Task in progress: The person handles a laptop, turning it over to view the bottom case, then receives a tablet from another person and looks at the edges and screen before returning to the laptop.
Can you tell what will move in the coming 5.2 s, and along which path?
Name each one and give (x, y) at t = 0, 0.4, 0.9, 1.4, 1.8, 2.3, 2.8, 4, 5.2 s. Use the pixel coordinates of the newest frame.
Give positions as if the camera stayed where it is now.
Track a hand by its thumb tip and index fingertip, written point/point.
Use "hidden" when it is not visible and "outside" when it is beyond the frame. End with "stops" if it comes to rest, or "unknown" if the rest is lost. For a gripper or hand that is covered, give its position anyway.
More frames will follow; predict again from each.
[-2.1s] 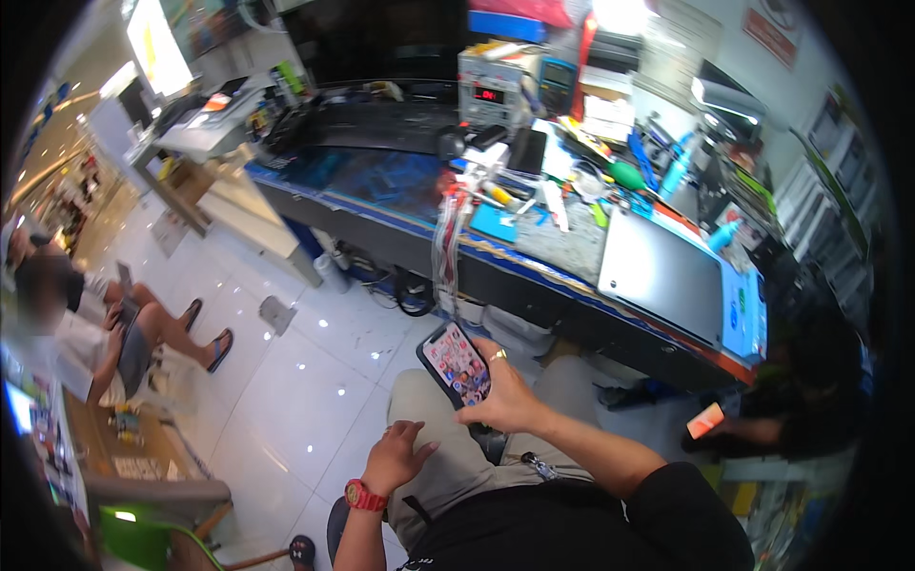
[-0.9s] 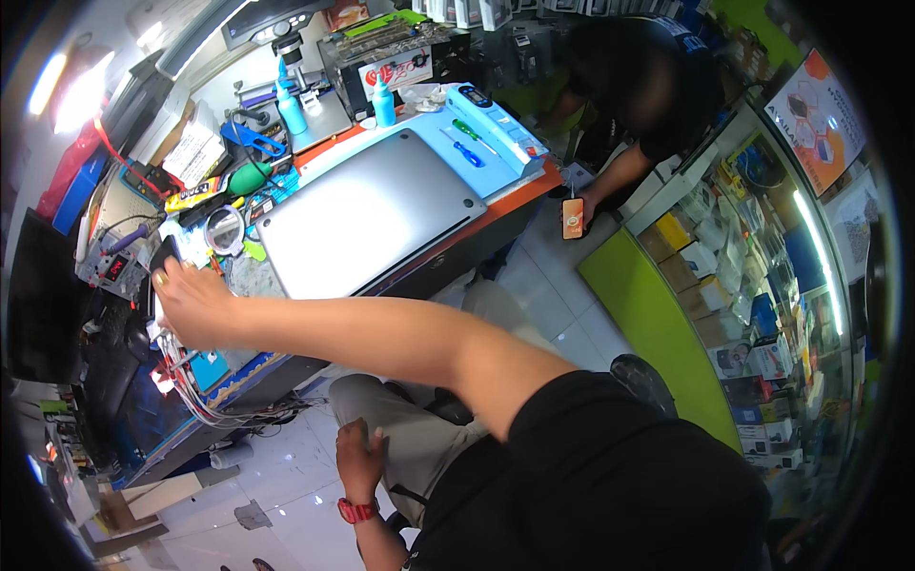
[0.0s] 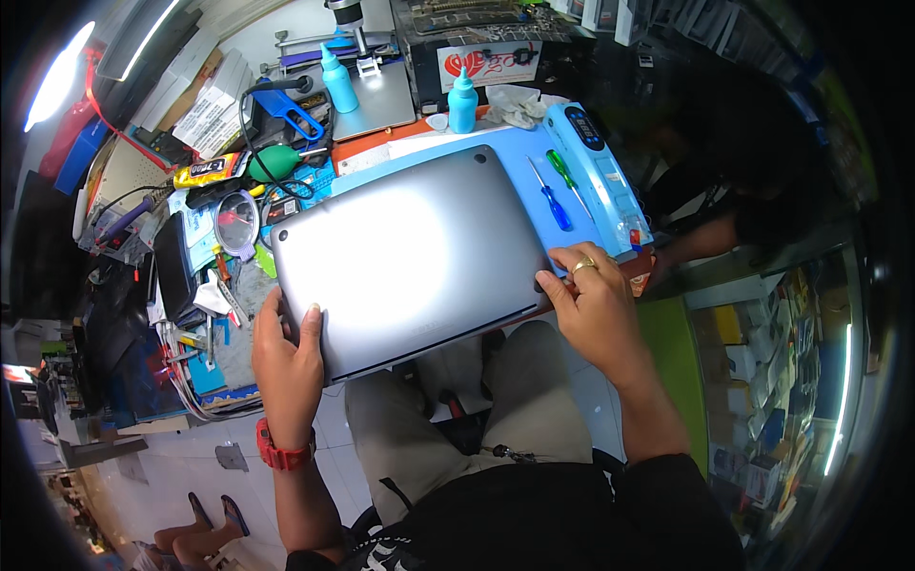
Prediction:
silver laptop: (410, 261) (403, 255) (431, 321) (482, 393) (490, 444) (484, 443) (482, 442) (485, 447) (484, 465)
left hand: (311, 312)/(282, 294) (305, 283)/(305, 282) (349, 395)/(338, 370) (413, 485)/(414, 462) (427, 495)/(426, 492) (417, 481)/(418, 493) (410, 480)/(423, 487) (459, 417)/(450, 412) (463, 424)/(457, 429)
right hand: (545, 275)/(555, 258) (527, 284)/(548, 256) (564, 337)/(558, 309) (546, 364)/(524, 324) (456, 436)/(445, 421) (444, 421)/(448, 399) (434, 401)/(450, 393) (467, 392)/(481, 390) (472, 412)/(483, 416)

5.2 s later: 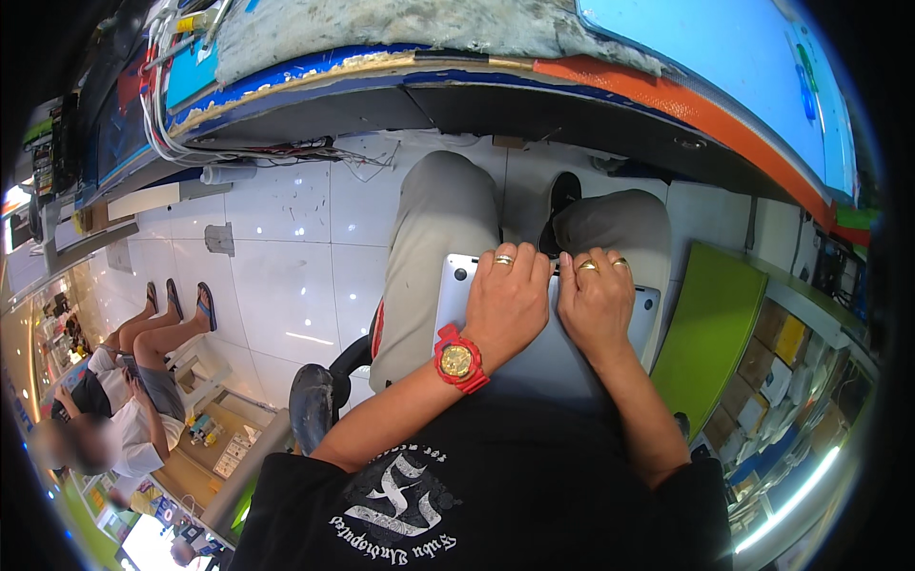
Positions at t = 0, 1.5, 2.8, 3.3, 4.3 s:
silver laptop: (543, 337) (563, 310) (591, 364) (563, 394) (556, 381)
left hand: (548, 270)/(538, 273) (599, 260)/(594, 252) (459, 324)/(454, 293) (436, 371)/(407, 320) (447, 348)/(437, 325)
right hand: (566, 260)/(576, 272) (655, 273)/(650, 264) (685, 364)/(695, 352) (686, 401)/(697, 383) (664, 369)/(687, 354)

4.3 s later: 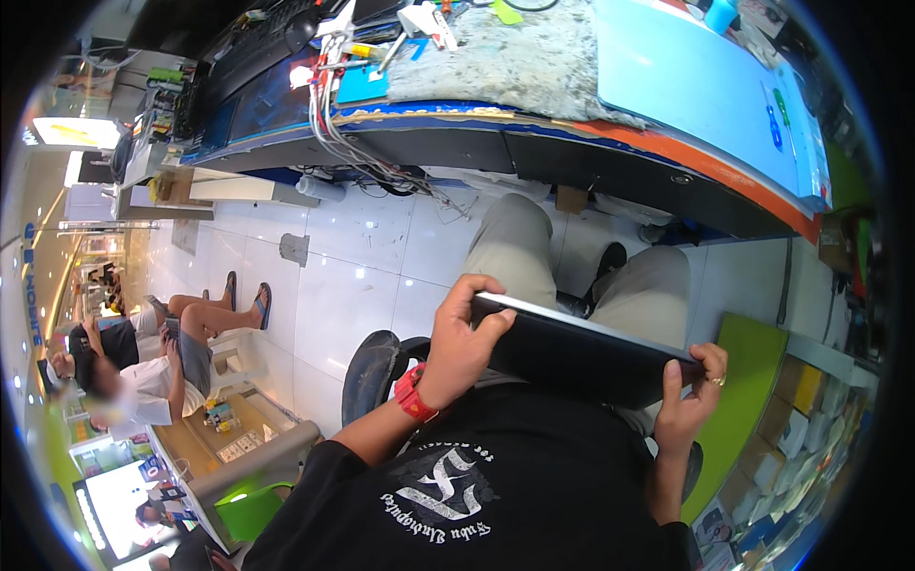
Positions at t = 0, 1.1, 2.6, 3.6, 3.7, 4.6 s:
silver laptop: (583, 354) (576, 335) (564, 338) (565, 329) (565, 327) (551, 327)
left hand: (505, 313)/(501, 295) (594, 285)/(591, 280) (594, 291)/(586, 293) (582, 270)/(567, 260) (581, 271)/(566, 260) (556, 268)/(543, 259)
right hand: (674, 363)/(693, 349) (606, 279)/(612, 287) (603, 287)/(608, 296) (602, 272)/(611, 269) (602, 272)/(609, 269) (577, 264)/(585, 259)

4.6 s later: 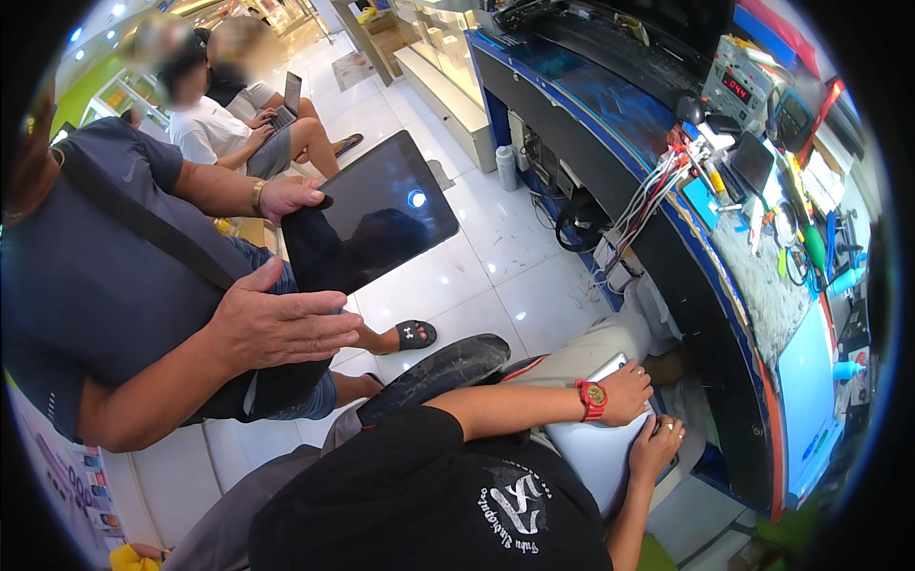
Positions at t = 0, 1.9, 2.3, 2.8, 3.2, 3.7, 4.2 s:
silver laptop: (600, 440) (594, 417) (590, 418) (593, 415) (665, 426) (791, 357) (801, 354)
left hand: (645, 409)/(640, 395) (628, 387)/(622, 369) (626, 388)/(621, 370) (569, 383)/(555, 355) (646, 379)/(638, 343) (786, 308)/(775, 290) (794, 307)/(783, 289)
right hand: (656, 418)/(660, 420) (642, 392)/(646, 393) (640, 392)/(645, 394) (629, 450)/(659, 454) (694, 468)/(723, 470) (819, 386)/(829, 387) (820, 379)/(824, 404)

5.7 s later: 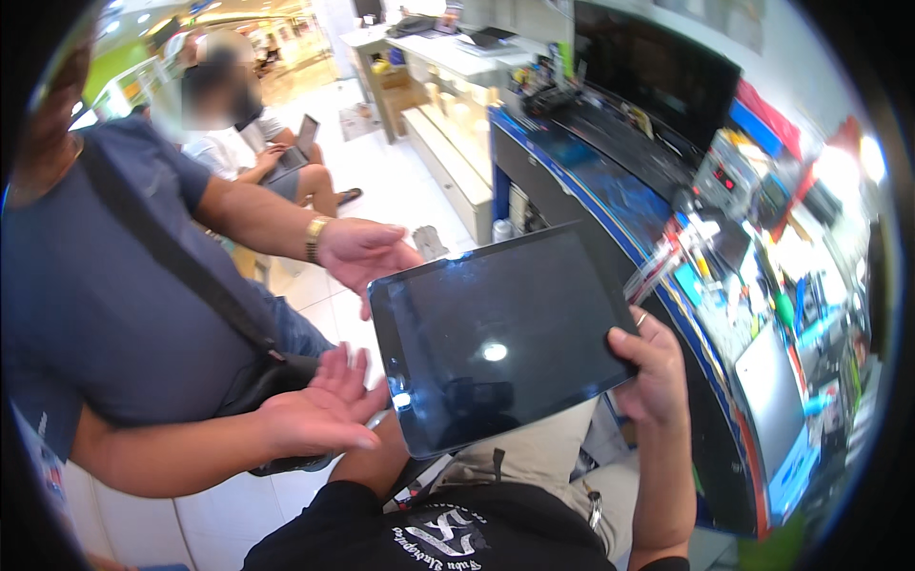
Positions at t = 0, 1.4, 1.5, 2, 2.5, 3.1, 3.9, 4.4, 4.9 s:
black tablet: (500, 337) (593, 472) (592, 473) (598, 473) (614, 421) stops
left hand: (477, 327)/(490, 320) (597, 424)/(595, 432) (594, 425)/(592, 432) (605, 427)/(603, 431) (597, 382)/(599, 386) (596, 380)/(597, 382) (596, 383)/(598, 385) (592, 386)/(595, 388) (589, 389)/(592, 391)
right hand: (615, 333)/(602, 301) (668, 478)/(670, 456) (668, 479)/(669, 457) (670, 475)/(670, 455) (639, 493)/(645, 466) (633, 495)/(645, 467) (634, 494)/(645, 469) (635, 492)/(644, 469) (636, 484)/(643, 469)

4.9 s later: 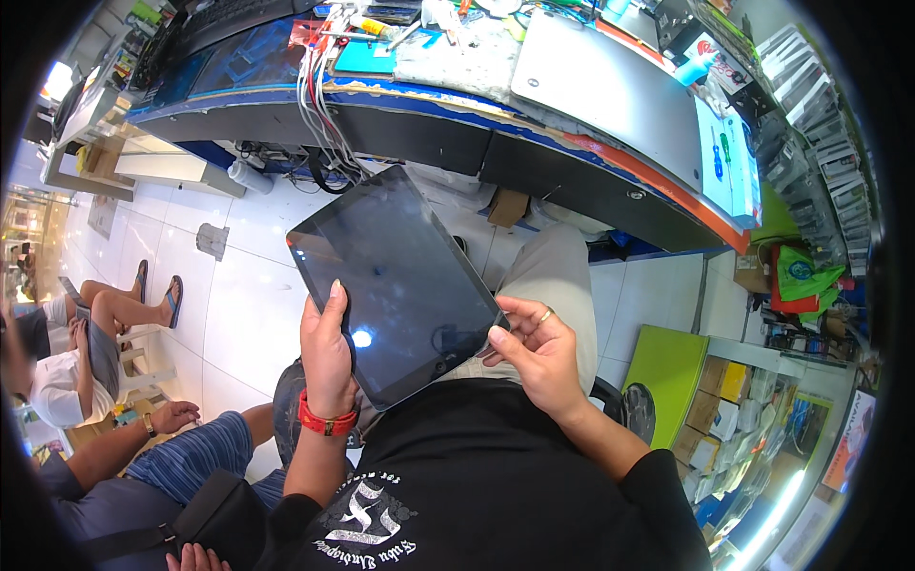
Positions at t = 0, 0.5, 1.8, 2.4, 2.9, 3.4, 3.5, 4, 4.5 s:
black tablet: (396, 285) (402, 290) (379, 283) (383, 286) (386, 284) (380, 283) (379, 283) (384, 287) (377, 280)
left hand: (335, 284)/(350, 275) (338, 289)/(353, 274) (335, 299)/(338, 275) (337, 299)/(344, 279) (337, 297)/(344, 278) (332, 296)/(339, 277) (331, 297)/(340, 278) (336, 295)/(344, 275) (334, 306)/(335, 281)
right hand: (495, 332)/(495, 300) (488, 333)/(495, 298) (504, 307)/(502, 298) (502, 311)/(498, 305) (493, 320)/(493, 309) (508, 311)/(502, 298) (509, 310)/(502, 298) (504, 312)/(500, 301) (501, 311)/(504, 307)

